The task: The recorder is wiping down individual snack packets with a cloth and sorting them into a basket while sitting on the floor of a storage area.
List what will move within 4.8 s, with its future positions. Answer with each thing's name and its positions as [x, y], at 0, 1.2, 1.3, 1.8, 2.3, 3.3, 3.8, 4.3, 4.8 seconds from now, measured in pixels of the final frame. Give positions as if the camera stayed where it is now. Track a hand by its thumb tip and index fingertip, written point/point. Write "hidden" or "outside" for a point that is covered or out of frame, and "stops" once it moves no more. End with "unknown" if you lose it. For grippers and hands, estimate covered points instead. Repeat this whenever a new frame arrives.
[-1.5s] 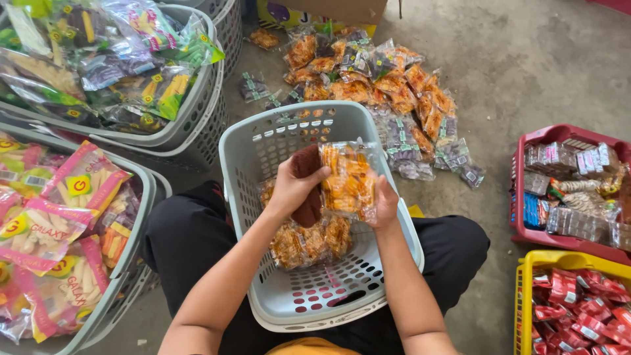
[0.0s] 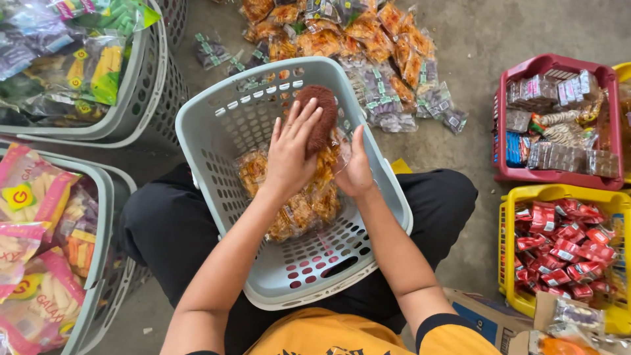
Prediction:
brown cloth: [317, 113] [338, 144] [339, 147] [321, 116] [340, 160] [279, 123] [271, 134] [323, 142] [315, 131]
clear packet of orange snacks: [330, 156] [338, 121] [337, 122] [332, 142] [343, 126] [323, 134] [315, 157] [310, 117] [319, 102]
left hand: [313, 154]/[325, 111] [351, 186]/[362, 156] [350, 191]/[363, 161] [329, 162]/[331, 122] [335, 204]/[356, 179] [290, 139]/[280, 116] [286, 139]/[279, 128] [329, 172]/[333, 137] [329, 171]/[339, 133]
right hand: [363, 124]/[319, 118] [392, 110]/[353, 113] [394, 108]/[341, 105] [357, 123]/[327, 114] [387, 111]/[343, 103] [367, 133]/[332, 114] [334, 160]/[312, 134] [358, 119]/[320, 113] [363, 124]/[337, 111]

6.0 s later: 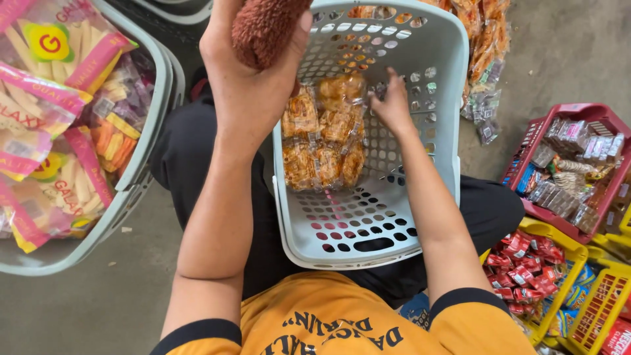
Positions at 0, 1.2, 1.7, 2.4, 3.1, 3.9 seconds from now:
brown cloth: [268, 30] [329, 101] [331, 110] [342, 101] [341, 99] [343, 71]
light blue-gray plastic basket: [365, 138] [332, 112] [326, 112] [345, 107] [345, 105] [357, 131]
purple snack packet with green labels: [451, 78] [451, 78] [451, 78] [453, 65] [440, 76] [509, 56]
left hand: [308, 17]/outside [315, 134]/[341, 88] [328, 122]/[336, 102] [327, 123]/[356, 86] [322, 127]/[356, 85] [329, 90]/[349, 54]
right hand: [372, 92]/[387, 67] [455, 39]/[457, 32] [436, 46]/[444, 30] [420, 70]/[434, 56] [442, 80]/[442, 88] [494, 73]/[497, 41]

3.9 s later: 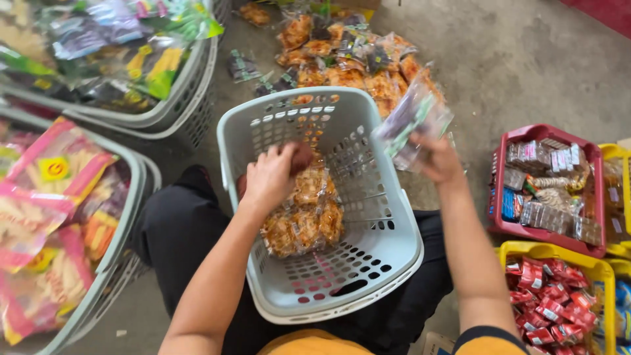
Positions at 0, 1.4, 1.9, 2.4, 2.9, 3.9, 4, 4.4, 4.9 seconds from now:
brown cloth: [294, 160] [310, 161] [311, 163] [308, 164] [303, 149] [298, 156] [311, 190] [307, 172] [324, 144]
purple snack packet with green labels: [412, 123] [354, 158] [357, 156] [354, 159] [349, 164] [353, 166] [344, 178] [326, 176] [345, 180]
left hand: [286, 177]/[296, 146] [324, 165]/[317, 146] [328, 175]/[319, 148] [329, 176]/[318, 146] [318, 167]/[307, 145] [287, 143]/[305, 148] [300, 151]/[326, 160] [306, 164]/[325, 170] [332, 185]/[335, 155]
right hand: [415, 135]/[408, 112] [343, 170]/[347, 155] [363, 163]/[355, 161] [362, 164]/[356, 154] [365, 160]/[345, 152] [396, 158]/[364, 148] [383, 156]/[360, 150] [313, 196]/[340, 150] [368, 166]/[341, 153]

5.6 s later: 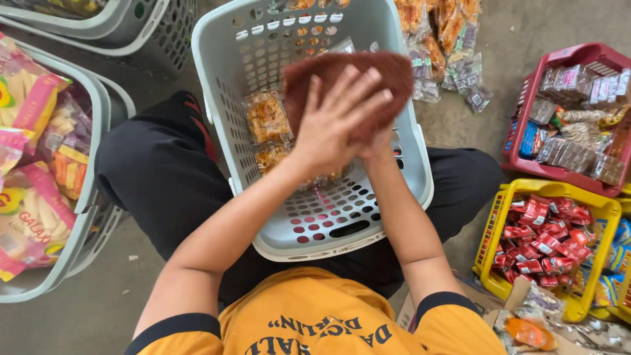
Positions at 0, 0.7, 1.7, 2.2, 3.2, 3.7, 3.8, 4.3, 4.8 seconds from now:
brown cloth: [347, 91] [301, 76] [299, 85] [261, 51] [201, 40] [213, 70] [208, 57] [270, 66] [343, 118]
light blue-gray plastic basket: [314, 126] [314, 126] [314, 126] [317, 134] [313, 129] [292, 153] [286, 154] [360, 138] [425, 177]
purple snack packet with green labels: [343, 51] [317, 120] [327, 71] [313, 138] [395, 200] stops
left hand: [363, 129]/[382, 92] [317, 79]/[306, 55] [289, 58]/[298, 56] [265, 43]/[247, 18] [201, 53]/[169, 14] [214, 56]/[206, 45] [213, 50]/[201, 35] [283, 63]/[258, 48] [358, 105]/[351, 100]
right hand: [389, 93]/[364, 74] [346, 114]/[333, 95] [341, 98]/[344, 72] [315, 139]/[313, 129] [353, 301]/[370, 257] [422, 233]/[460, 195] [402, 213]/[434, 184] [451, 159]/[465, 154] [512, 181]/[533, 181]

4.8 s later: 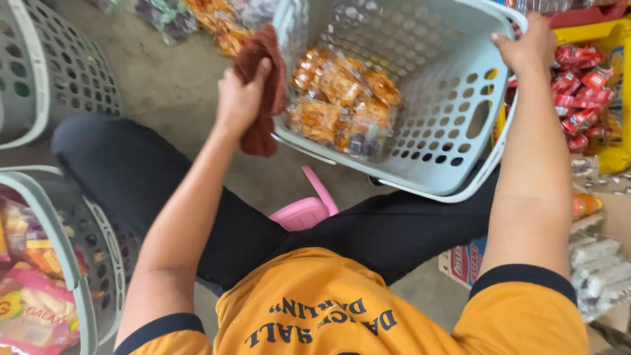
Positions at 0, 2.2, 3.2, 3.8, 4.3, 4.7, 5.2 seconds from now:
brown cloth: [262, 87] hidden [342, 20] outside outside outside [434, 82]
light blue-gray plastic basket: [389, 94] [468, 71] [446, 81] [460, 66] [442, 106] [427, 51] [427, 51]
left hand: [267, 64]/[260, 62] [334, 193]/[336, 186] [330, 29]/[335, 10] outside outside outside outside
right hand: [492, 38]/[518, 22] [537, 91]/[559, 76] [504, 101]/[532, 86] [515, 97]/[542, 83] [493, 89]/[516, 79] [482, 85]/[488, 88] [426, 85]/[445, 79]

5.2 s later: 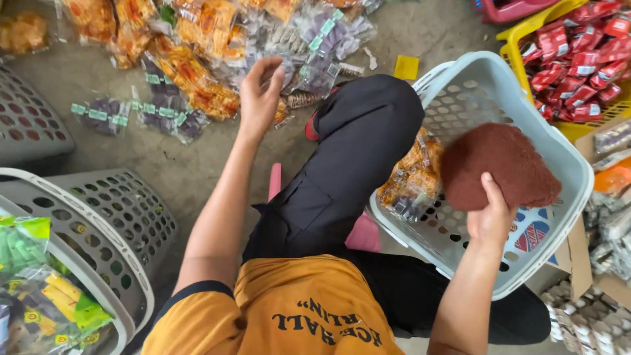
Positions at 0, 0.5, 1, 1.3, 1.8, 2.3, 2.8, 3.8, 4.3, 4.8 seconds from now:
brown cloth: [496, 168] [483, 177] [507, 177] [481, 153] [491, 173] [488, 178] [443, 177] [469, 105] [473, 101] [474, 102]
small packet of striped cookies: [302, 99] [308, 101] [290, 101] outside [457, 204] [455, 192] [437, 175] [441, 117] [442, 118] [525, 44]
left hand: [288, 79]/[287, 67] [309, 107]/[308, 92] [283, 101]/[286, 109] [360, 23]/[342, 10] [442, 218]/[450, 199] [432, 210]/[445, 184] [428, 211]/[425, 183] [435, 120]/[422, 119] [438, 110]/[431, 120] [490, 43]/[476, 43]
right hand: [490, 178]/[507, 158] [488, 181]/[495, 165] [501, 179]/[521, 168] [500, 174]/[488, 144] [517, 180]/[498, 153] [505, 172]/[488, 149] [450, 177]/[440, 164] [472, 95]/[469, 85] [472, 88]/[463, 86] [521, 99]/[491, 92]

